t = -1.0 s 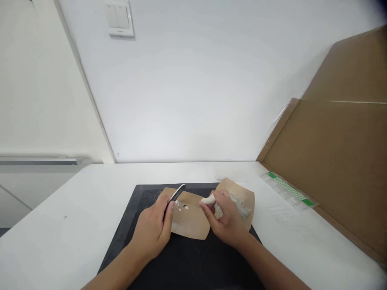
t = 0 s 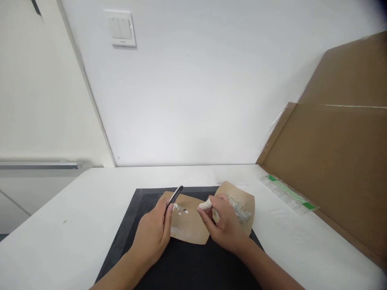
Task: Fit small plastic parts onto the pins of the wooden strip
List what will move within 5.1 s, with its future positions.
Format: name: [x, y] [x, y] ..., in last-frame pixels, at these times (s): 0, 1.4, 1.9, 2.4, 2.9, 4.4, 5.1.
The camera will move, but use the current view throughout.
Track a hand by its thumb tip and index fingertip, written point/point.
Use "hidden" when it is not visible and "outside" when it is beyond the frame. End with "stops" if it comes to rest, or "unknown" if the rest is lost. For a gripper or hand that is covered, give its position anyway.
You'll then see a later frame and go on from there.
black flat strip with white edge: [175, 196] [188, 208] [187, 207] [186, 207] [184, 203] [186, 205] [189, 208]
left hand: [171, 206]/[174, 203] [180, 218]/[186, 211] [178, 217]/[185, 209] [178, 216]/[184, 209] [176, 214]/[183, 207] [181, 217]/[187, 211] [183, 218]/[187, 220]
right hand: [200, 209]/[210, 217] [196, 215]/[204, 222] [195, 219]/[204, 225] [194, 219]/[204, 226] [194, 219]/[204, 225] [200, 210]/[211, 218] [203, 211]/[210, 219]

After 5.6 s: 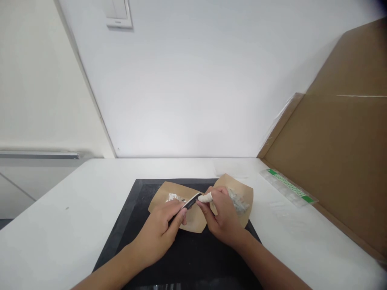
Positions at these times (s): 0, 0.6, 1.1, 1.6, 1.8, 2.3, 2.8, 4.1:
right hand: [200, 200]/[204, 208] [196, 202]/[201, 212] [196, 197]/[202, 206] [194, 200]/[200, 210] [193, 200]/[199, 210] [193, 199]/[200, 210] stops

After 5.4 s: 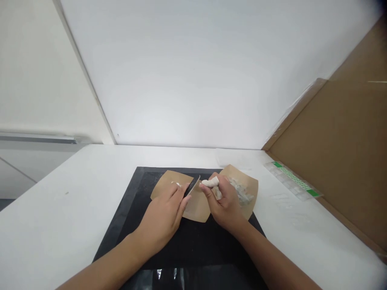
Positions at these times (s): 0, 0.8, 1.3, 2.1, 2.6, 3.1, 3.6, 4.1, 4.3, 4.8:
black flat strip with white edge: [191, 187] [190, 190] [186, 197] [183, 192] [184, 193] [183, 191] [184, 193] [183, 192] stops
left hand: [188, 198]/[190, 184] [191, 197]/[193, 191] [189, 199]/[194, 196] [186, 194]/[188, 189] [185, 196]/[187, 191] [185, 195]/[187, 191] [184, 196]/[187, 190] [184, 194]/[187, 190] stops
right hand: [203, 183]/[209, 190] [199, 188]/[203, 199] [219, 170]/[225, 177] [232, 182]/[233, 183] [232, 172]/[236, 185] [226, 178]/[235, 186] [225, 183]/[234, 185] [227, 177]/[229, 181] [230, 174]/[233, 179] [232, 169]/[237, 177]

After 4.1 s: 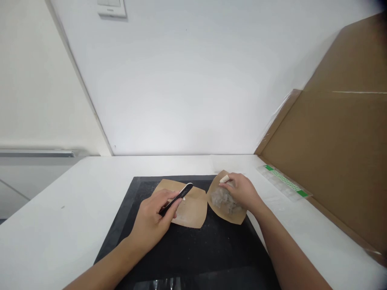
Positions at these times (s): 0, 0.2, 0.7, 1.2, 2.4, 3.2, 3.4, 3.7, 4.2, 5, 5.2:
left hand: [179, 200]/[182, 196] [178, 201]/[182, 195] [177, 199]/[180, 195] [177, 199]/[180, 195] [183, 205]/[187, 195] [184, 206]/[184, 200] [186, 206]/[185, 201] [187, 203]/[186, 201] [186, 207]/[186, 206] [184, 204]/[183, 207] [184, 203]/[183, 207]
right hand: [221, 183]/[223, 186] [224, 179]/[226, 184] [225, 174]/[230, 182] [217, 177]/[218, 181] [193, 195]/[197, 199] [193, 198]/[193, 198] [194, 197]/[197, 201] [194, 196]/[198, 201] [194, 194]/[198, 203] stops

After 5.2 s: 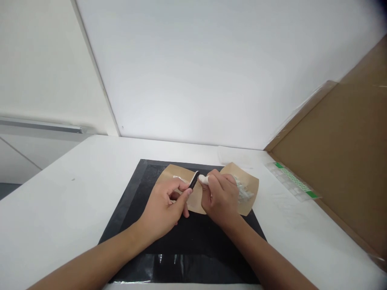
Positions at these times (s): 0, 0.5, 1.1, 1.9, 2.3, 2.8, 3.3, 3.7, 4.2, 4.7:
right hand: [204, 182]/[204, 193] [202, 186]/[202, 197] [212, 171]/[214, 177] [229, 176]/[238, 178] [230, 180]/[230, 179] [223, 181]/[223, 178] [226, 175]/[229, 179] [226, 174]/[228, 177] [227, 177]/[230, 179] [213, 182]/[217, 184]

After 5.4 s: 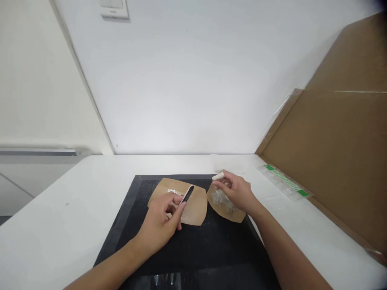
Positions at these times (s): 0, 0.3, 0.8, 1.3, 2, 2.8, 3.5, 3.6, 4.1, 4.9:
black flat strip with white edge: [186, 197] [188, 201] [186, 207] [187, 201] [188, 200] [187, 198] stops
left hand: [187, 203]/[186, 205] [192, 206]/[188, 208] [195, 205]/[191, 210] [192, 203]/[189, 208] [192, 204]/[188, 208] [192, 204]/[189, 208] [188, 203]/[188, 206] stops
right hand: [214, 181]/[217, 185] [198, 193]/[205, 200] [197, 195]/[203, 205] [197, 196]/[200, 202] [197, 195]/[203, 204] [196, 196]/[202, 205] [195, 196]/[197, 206] [195, 195]/[197, 205] [195, 193]/[201, 206] [196, 192]/[201, 204]

